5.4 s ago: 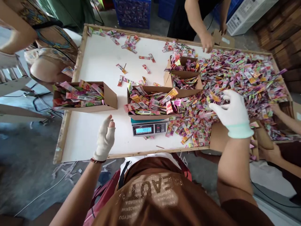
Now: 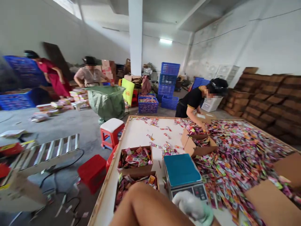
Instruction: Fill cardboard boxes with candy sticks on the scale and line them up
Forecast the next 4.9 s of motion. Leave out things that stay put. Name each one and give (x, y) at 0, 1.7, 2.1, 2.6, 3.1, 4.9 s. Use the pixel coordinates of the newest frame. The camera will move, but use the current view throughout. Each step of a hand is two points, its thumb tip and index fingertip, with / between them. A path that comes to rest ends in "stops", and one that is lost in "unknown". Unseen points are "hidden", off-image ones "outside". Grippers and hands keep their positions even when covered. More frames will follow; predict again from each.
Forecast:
cardboard box of candy sticks: (136, 185) (136, 185) (136, 185) (136, 155) (137, 150) (137, 150)
cardboard box of candy sticks: hidden (229, 163) (191, 161) (188, 158) (190, 156) (190, 156)

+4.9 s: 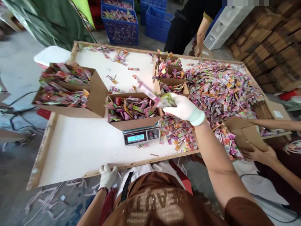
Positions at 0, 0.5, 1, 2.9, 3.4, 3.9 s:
cardboard box of candy sticks: (134, 110) (134, 110) (134, 110) hidden hidden (62, 106)
left hand: (116, 166)/(111, 164) (98, 169)/(99, 168) (91, 118)/(92, 111) unknown
right hand: (164, 110)/(160, 105) (167, 109)/(168, 101) (154, 143)/(155, 139) unknown

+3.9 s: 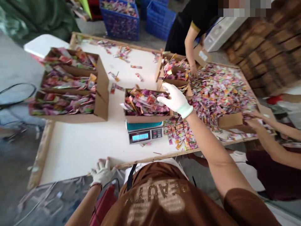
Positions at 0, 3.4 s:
cardboard box of candy sticks: (147, 105) (72, 132)
left hand: (116, 166)/(109, 158) (87, 135)/(86, 134)
right hand: (158, 98)/(161, 85) (153, 121)/(153, 122)

